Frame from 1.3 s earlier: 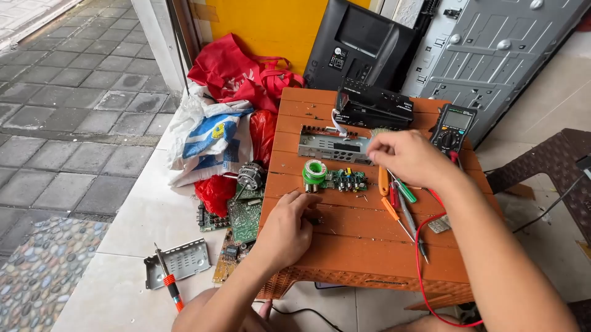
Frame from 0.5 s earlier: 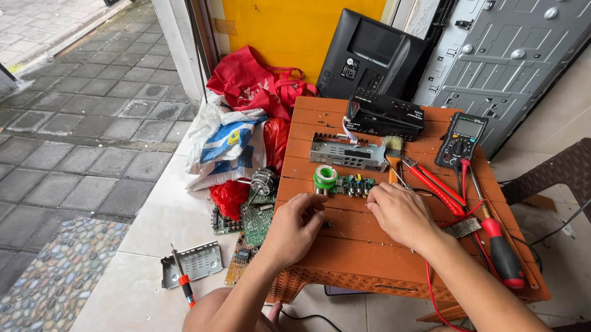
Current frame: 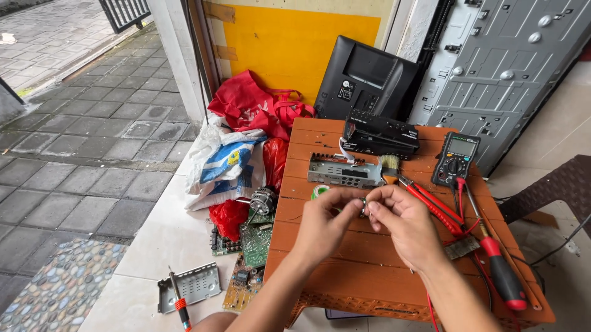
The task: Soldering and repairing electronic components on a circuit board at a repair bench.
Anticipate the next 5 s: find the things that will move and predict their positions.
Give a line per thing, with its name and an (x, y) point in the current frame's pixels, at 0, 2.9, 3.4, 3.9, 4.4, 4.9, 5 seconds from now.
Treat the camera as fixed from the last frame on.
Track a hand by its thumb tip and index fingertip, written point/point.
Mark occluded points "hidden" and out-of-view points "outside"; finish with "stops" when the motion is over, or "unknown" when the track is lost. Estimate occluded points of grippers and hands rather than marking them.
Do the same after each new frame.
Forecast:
orange and black soldering iron: (180, 304) (180, 278) (245, 231) (378, 225) (395, 227) (413, 209) (426, 209)
tiny silver component with wire leads: (364, 204) hidden hidden (387, 259) (383, 255) hidden hidden
left hand: (360, 205)/(365, 196) (198, 297)/(198, 293) (254, 272)/(257, 266) (383, 266)/(386, 264) (380, 258)/(386, 259) (298, 191)/(298, 192) (300, 192)/(299, 190)
right hand: (370, 205)/(367, 196) outside outside (383, 293)/(392, 267) (385, 283)/(392, 264) (419, 263)/(428, 233) (435, 250)/(450, 236)

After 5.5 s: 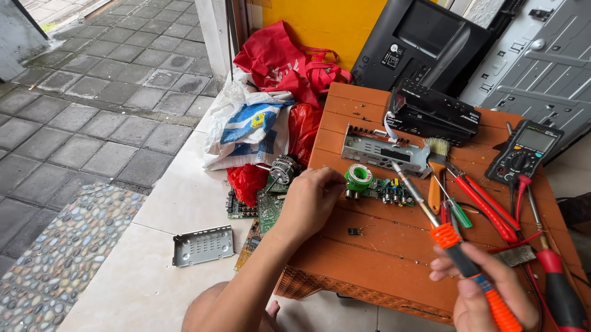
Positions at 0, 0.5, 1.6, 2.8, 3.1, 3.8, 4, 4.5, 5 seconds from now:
orange and black soldering iron: (446, 237) (416, 243) (408, 238) (405, 236) (404, 237) (426, 244) (423, 242) (405, 237) (403, 234)
right hand: (465, 283)/(469, 247) (439, 269)/(440, 245) (426, 264)/(426, 241) (419, 266)/(420, 241) (418, 267)/(420, 242) (456, 272)/(448, 247) (450, 270)/(443, 245) (421, 265)/(421, 240) (417, 264)/(418, 238)

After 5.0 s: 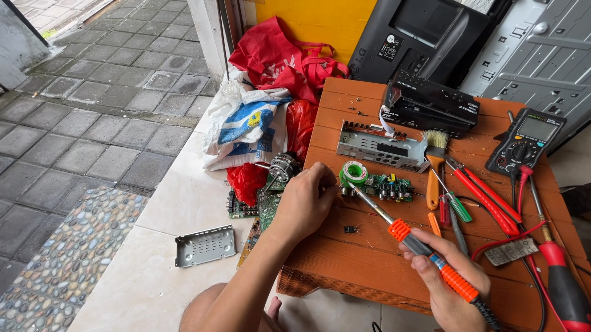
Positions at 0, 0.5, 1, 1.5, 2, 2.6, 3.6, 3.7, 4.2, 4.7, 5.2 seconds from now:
orange and black soldering iron: (400, 231) (399, 230) (399, 231) (399, 231) (399, 232) (400, 232) (428, 230) (429, 231) (437, 230) (442, 228) (435, 229)
tiny silver component with wire leads: (338, 186) (339, 186) (339, 186) (338, 187) (338, 186) (339, 186) (357, 219) (355, 213) (338, 206) hidden hidden
left hand: (333, 190)/(329, 184) (333, 191)/(330, 184) (333, 190)/(329, 184) (334, 190)/(330, 185) (333, 191)/(329, 184) (332, 192)/(330, 185) (351, 224)/(351, 215) (346, 222)/(347, 213) (333, 212)/(332, 200) (336, 218)/(338, 202) (334, 217)/(337, 202)
right hand: (414, 260)/(415, 233) (413, 260)/(416, 233) (414, 260)/(415, 232) (413, 261)/(415, 234) (414, 262)/(415, 235) (415, 262)/(417, 235) (454, 272)/(444, 238) (453, 272)/(446, 238) (459, 274)/(452, 237) (459, 271)/(453, 238) (452, 272)/(446, 239)

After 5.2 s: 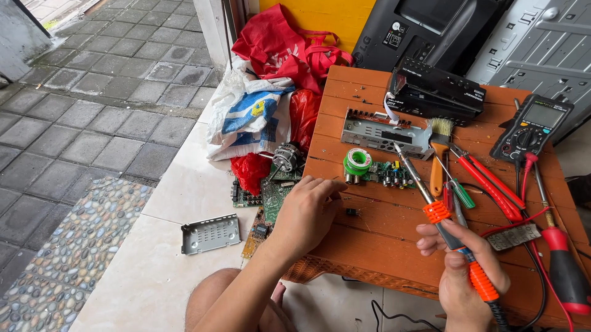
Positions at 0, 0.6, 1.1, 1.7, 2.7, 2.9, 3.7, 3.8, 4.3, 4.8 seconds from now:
orange and black soldering iron: (437, 213) (435, 214) (431, 214) (433, 214) (433, 214) (433, 215) (323, 251) (299, 249) (177, 201) (199, 246)
tiny silver component with wire leads: hidden (336, 187) (339, 192) (353, 204) (348, 197) (344, 198) (340, 194) stops
left hand: (337, 203)/(340, 188) (327, 193)/(327, 186) (330, 199)/(331, 195) (343, 212)/(345, 205) (340, 207)/(345, 199) (336, 207)/(338, 198) (328, 327)/(337, 301) (315, 310)/(317, 301) (198, 218)/(202, 218) (211, 262)/(213, 266)
right hand: (452, 255)/(447, 223) (451, 255)/(446, 225) (448, 258)/(443, 226) (449, 258)/(444, 226) (448, 257)/(445, 226) (448, 257)/(444, 227) (322, 295)/(314, 270) (301, 298)/(291, 266) (303, 302)/(296, 285) (311, 292)/(306, 279)

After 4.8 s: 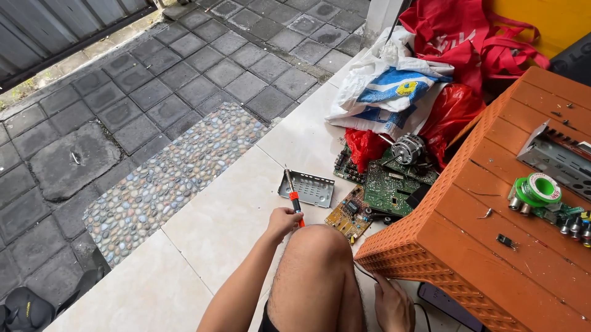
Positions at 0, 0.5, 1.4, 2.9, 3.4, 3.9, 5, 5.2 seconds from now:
small black transistor: (505, 241) (505, 241) (505, 241) hidden (536, 205) (529, 214) (540, 216) (542, 220)
tiny silver component with wire leads: (488, 213) (488, 213) hidden (487, 174) (506, 202) (511, 211) (514, 213) (520, 217)
left hand: (300, 215)/(299, 219) (293, 217)/(288, 220) (562, 219)/(562, 214) (512, 182)/(500, 161) (523, 208)/(517, 189) (533, 217)/(531, 205) (536, 216)/(532, 220) (554, 223)/(550, 228)
right hand: (379, 289)/(377, 274) (382, 305)/(387, 286) outside/(419, 328) (506, 220)/(505, 217) (588, 216)/(549, 203) (542, 219)/(532, 216) (559, 223)/(545, 222) (562, 222)/(545, 218)

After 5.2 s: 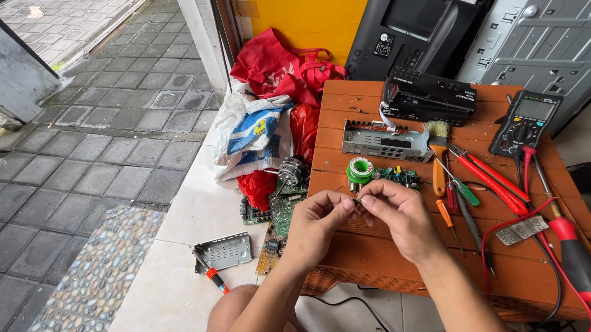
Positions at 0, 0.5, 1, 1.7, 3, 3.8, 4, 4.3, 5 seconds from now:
small black transistor: (358, 200) (363, 204) (364, 211) (360, 204) (326, 190) (320, 187) (318, 187) (318, 187) (323, 190)
tiny silver component with wire leads: (355, 201) (359, 206) (362, 215) (358, 202) hidden hidden (358, 211) hidden hidden
left hand: (355, 204)/(358, 207) (353, 209)/(354, 212) (360, 217)/(360, 220) (356, 209)/(358, 211) (324, 193)/(327, 198) (318, 190)/(320, 194) (317, 188)/(318, 194) (319, 190)/(320, 195) (321, 192)/(322, 197)
right hand: (364, 198)/(355, 200) (369, 196)/(359, 193) (369, 204)/(364, 210) (367, 202)/(359, 200) (349, 209)/(346, 207) (355, 207)/(353, 207) (372, 204)/(362, 199) (364, 208)/(360, 207) (360, 205)/(357, 206)

